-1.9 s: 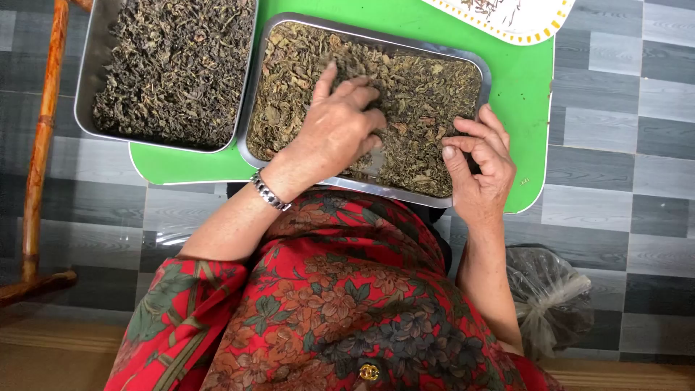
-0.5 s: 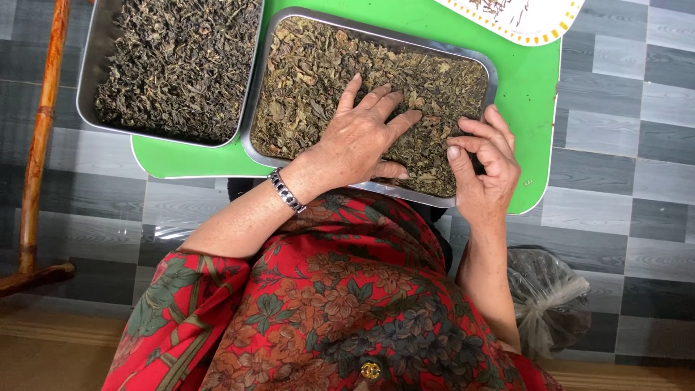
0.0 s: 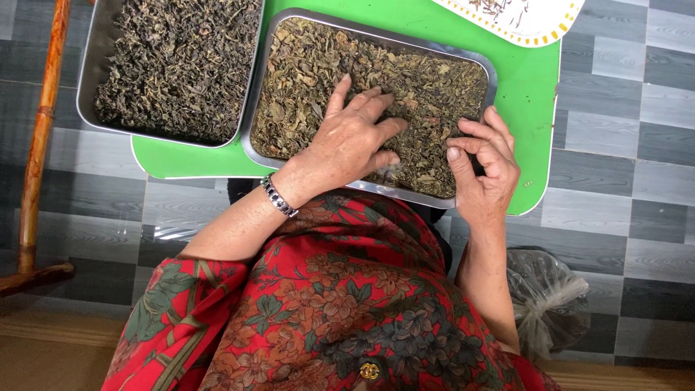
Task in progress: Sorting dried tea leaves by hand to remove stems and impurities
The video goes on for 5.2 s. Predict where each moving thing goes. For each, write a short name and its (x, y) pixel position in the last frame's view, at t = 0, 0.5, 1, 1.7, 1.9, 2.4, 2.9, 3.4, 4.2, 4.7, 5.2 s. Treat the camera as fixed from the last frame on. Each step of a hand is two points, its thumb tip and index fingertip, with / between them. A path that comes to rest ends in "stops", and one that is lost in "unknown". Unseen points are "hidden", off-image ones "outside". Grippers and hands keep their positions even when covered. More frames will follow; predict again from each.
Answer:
left hand: (398, 159)/(401, 126) (400, 162)/(405, 131) (403, 164)/(406, 145) (363, 101)/(361, 95) (376, 129)/(368, 141) (386, 132)/(382, 136) (365, 124)/(361, 144) (370, 111)/(375, 123) (321, 79)/(325, 83) (253, 55)/(258, 53) (378, 141)/(383, 139)

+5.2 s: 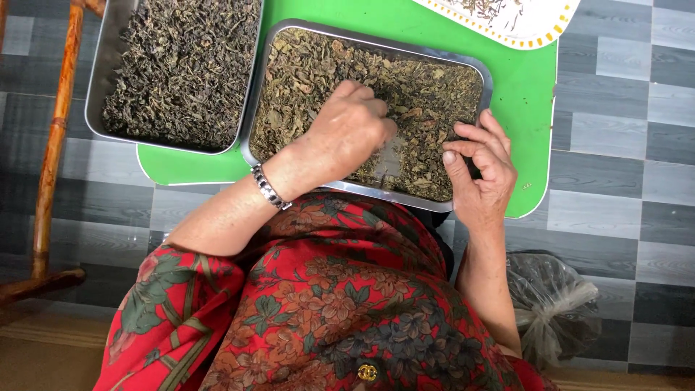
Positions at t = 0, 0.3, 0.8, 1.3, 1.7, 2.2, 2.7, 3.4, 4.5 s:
left hand: (375, 144)/(380, 142) (371, 142)/(376, 140) (370, 140)/(372, 142) (362, 131)/(363, 136) (362, 131)/(361, 134) (374, 141)/(372, 137) (373, 138)/(366, 129) (355, 135)/(354, 134) (364, 121)/(361, 131)

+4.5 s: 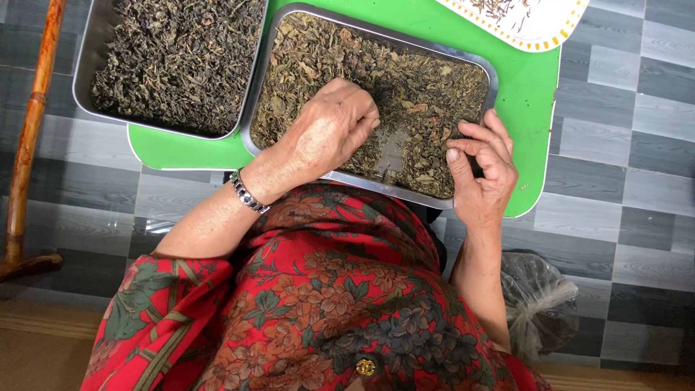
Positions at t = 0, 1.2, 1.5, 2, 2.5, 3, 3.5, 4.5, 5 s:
left hand: (372, 115)/(368, 126) (377, 130)/(391, 125) (364, 112)/(375, 105) (372, 129)/(372, 125) (386, 176)/(384, 167) (385, 163)/(380, 163) (382, 142)/(385, 142) (221, 95)/(211, 88) (147, 72)/(138, 75)

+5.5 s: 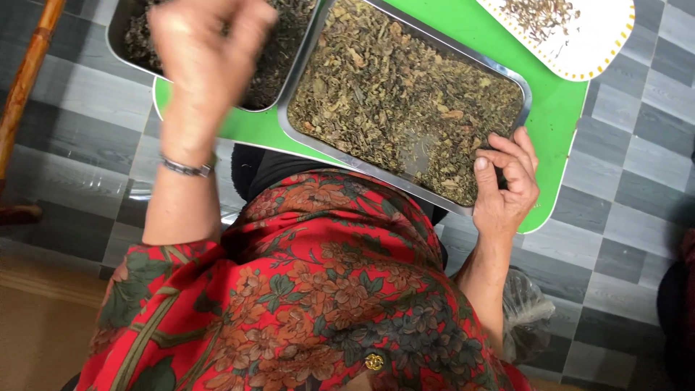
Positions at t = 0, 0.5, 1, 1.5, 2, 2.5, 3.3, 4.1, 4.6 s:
left hand: (289, 18)/(286, 27) (403, 174)/(402, 159) (393, 139)/(397, 128) (412, 144)/(406, 140) (409, 161)/(413, 148) (410, 129)/(407, 133) (416, 139)/(409, 146) (408, 104)/(412, 103) (409, 120)/(419, 104)

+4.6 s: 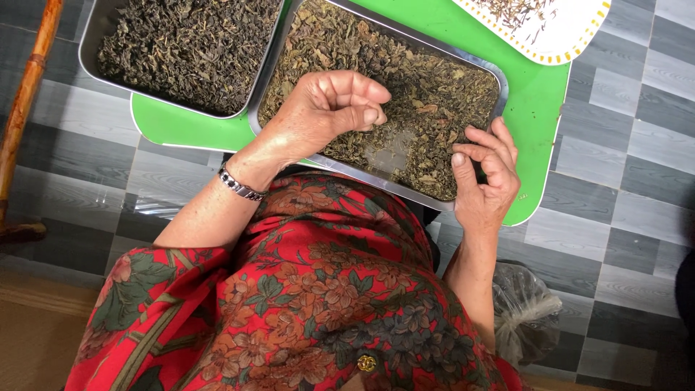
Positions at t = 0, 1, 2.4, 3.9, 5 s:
left hand: (377, 117)/(386, 100) (196, 32)/(213, 26) (354, 91)/(361, 96) (361, 99)/(359, 90) (385, 103)/(384, 109)

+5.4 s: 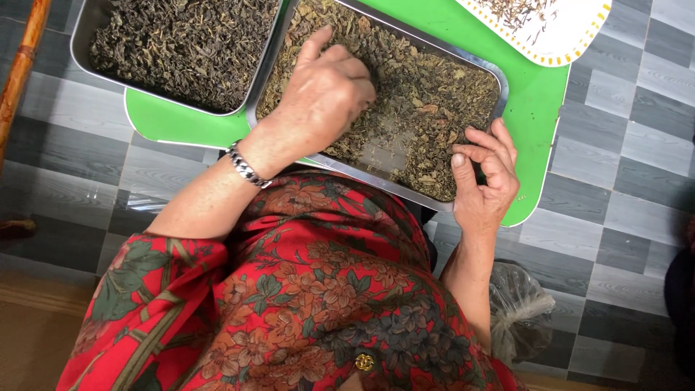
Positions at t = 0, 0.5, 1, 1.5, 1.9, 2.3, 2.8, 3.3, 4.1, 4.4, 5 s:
left hand: (356, 92)/(367, 99) (365, 99)/(367, 95) (362, 141)/(359, 124) (375, 126)/(370, 119) (381, 113)/(365, 113) (373, 115)/(373, 119) (377, 111)/(369, 111) (365, 123)/(365, 102) (361, 111)/(362, 94) (365, 111)/(356, 104) (368, 112)/(362, 109)

